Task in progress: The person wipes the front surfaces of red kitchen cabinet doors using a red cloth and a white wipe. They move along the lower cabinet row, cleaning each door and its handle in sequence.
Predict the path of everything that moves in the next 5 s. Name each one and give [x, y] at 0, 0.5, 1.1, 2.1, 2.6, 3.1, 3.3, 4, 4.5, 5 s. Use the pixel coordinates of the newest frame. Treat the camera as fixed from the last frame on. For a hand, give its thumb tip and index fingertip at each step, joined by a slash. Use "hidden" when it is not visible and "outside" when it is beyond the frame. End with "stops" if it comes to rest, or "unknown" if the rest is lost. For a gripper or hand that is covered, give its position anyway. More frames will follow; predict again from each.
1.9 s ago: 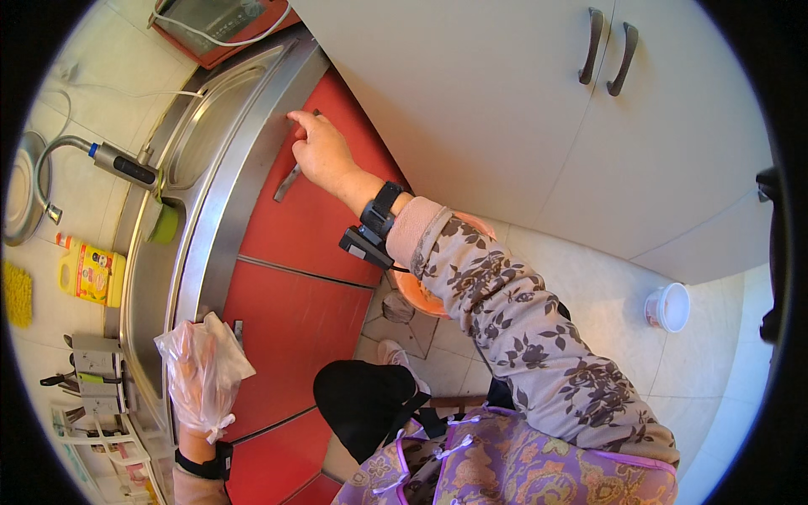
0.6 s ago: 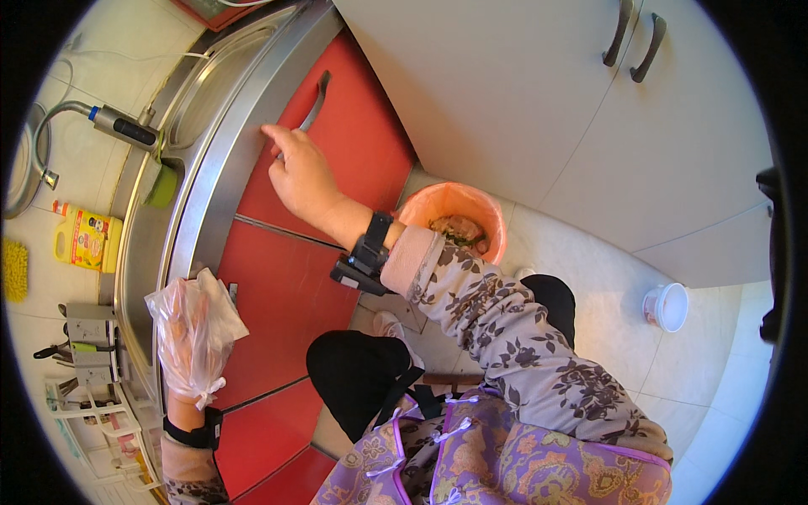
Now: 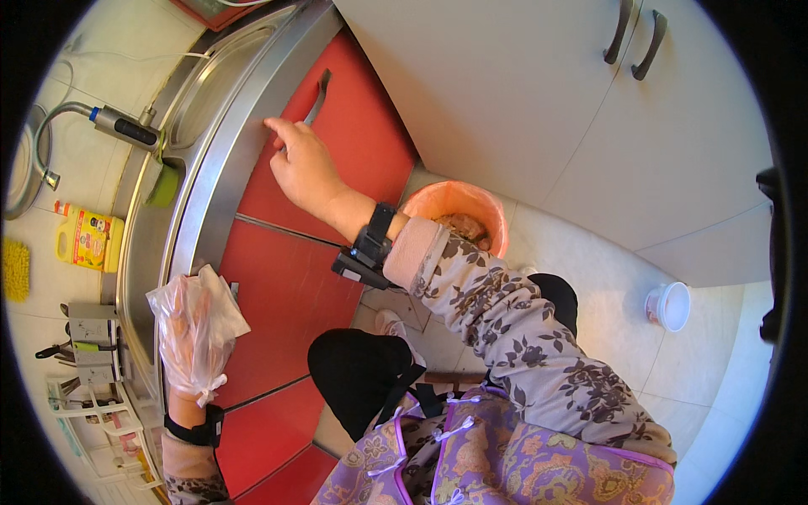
white wipe with red cloth: [218, 307] [220, 308] [201, 301] [202, 283] [206, 291] [206, 289] [202, 279] [195, 269] [211, 306] [215, 192]
left hand: [219, 324]/[204, 287] [220, 325]/[208, 291] [204, 320]/[187, 284] [196, 303]/[187, 268] [204, 313]/[192, 279] [207, 310]/[193, 273] [201, 301]/[189, 263] [195, 291]/[183, 252] [220, 326]/[204, 295] [229, 237]/[207, 168]
right hand: [282, 156]/[272, 123] [283, 171]/[270, 140] [276, 132]/[271, 100] [246, 193]/[237, 159] [240, 228]/[227, 196] [244, 213]/[233, 180] [245, 199]/[237, 166] [234, 205]/[225, 171] [274, 286]/[265, 273] [334, 299]/[320, 272]

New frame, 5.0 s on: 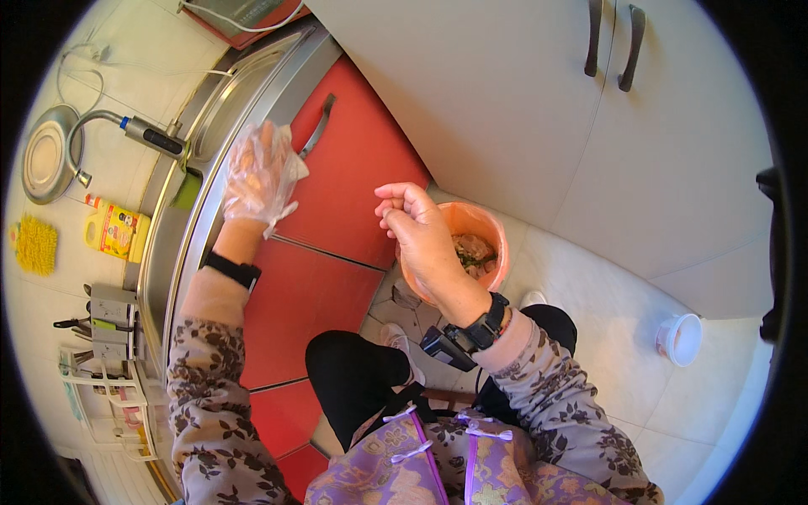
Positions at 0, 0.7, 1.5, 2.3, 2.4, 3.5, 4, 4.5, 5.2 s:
white wipe with red cloth: [283, 157] [294, 99] [217, 224] [181, 285] [176, 290] [158, 446] [170, 387] [220, 308] [185, 314]
left hand: [284, 197]/[283, 136] [298, 133]/[303, 98] [230, 260]/[221, 218] [201, 306]/[180, 283] [196, 309]/[179, 287] [162, 446]/[154, 443] [177, 387]/[173, 383] [228, 323]/[214, 312] [190, 321]/[174, 311]
right hand: [384, 212]/[376, 194] [353, 183]/[345, 172] [393, 165]/[391, 159] [392, 236]/[388, 229] [370, 245]/[366, 238] [397, 190]/[393, 185] [447, 196]/[446, 194] [438, 204]/[436, 201] [438, 193]/[435, 190]

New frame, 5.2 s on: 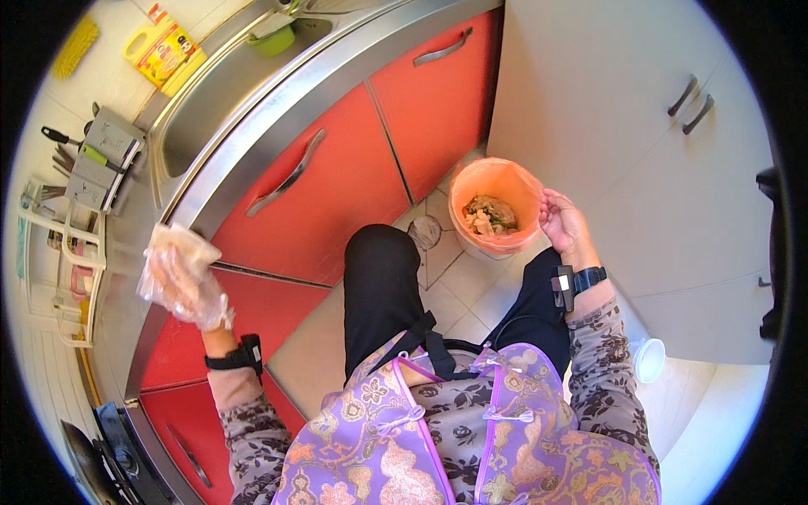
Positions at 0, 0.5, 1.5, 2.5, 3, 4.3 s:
white wipe with red cloth: [184, 250] [280, 110] [237, 200] [408, 29] [426, 26] [130, 329]
left hand: [190, 258]/[169, 246] [295, 137]/[295, 98] [249, 220]/[250, 192] [411, 65]/[414, 33] [422, 77]/[417, 58] [138, 338]/[120, 321]
right hand: [549, 196]/[546, 189] [543, 181]/[539, 174] [542, 184]/[537, 178] [552, 223]/[548, 215] [521, 256]/[519, 247] [560, 204]/[554, 197]

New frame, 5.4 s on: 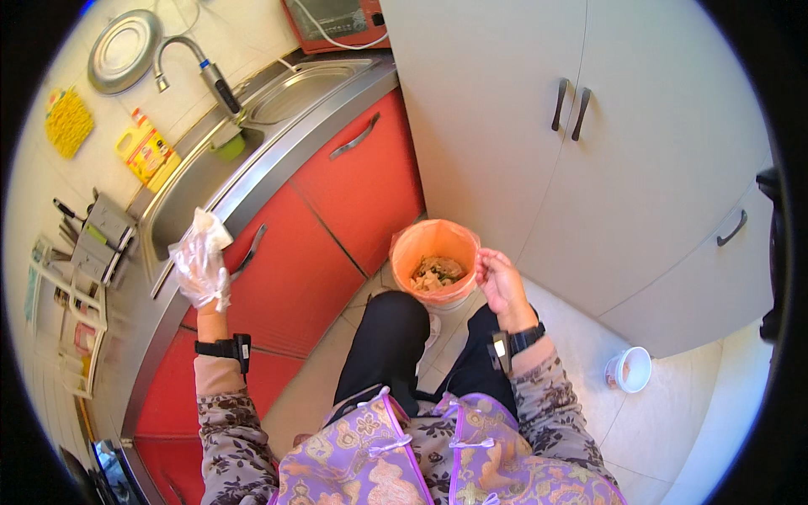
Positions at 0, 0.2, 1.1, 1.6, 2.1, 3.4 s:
white wipe with red cloth: [208, 235] [262, 162] [305, 172] [273, 161] [245, 169] [247, 210]
waste bin with orange liner: [436, 264] [436, 264] [436, 264] [465, 264] [430, 265] [332, 311]
left hand: [211, 247]/[203, 231] [257, 185]/[254, 164] [302, 191]/[299, 167] [262, 196]/[256, 172] [239, 242]/[234, 221] [240, 251]/[235, 246]
right hand: [484, 257]/[481, 250] [487, 253]/[483, 246] [466, 272]/[465, 270] [489, 278]/[494, 279] [460, 277]/[462, 274] [483, 266]/[476, 265]

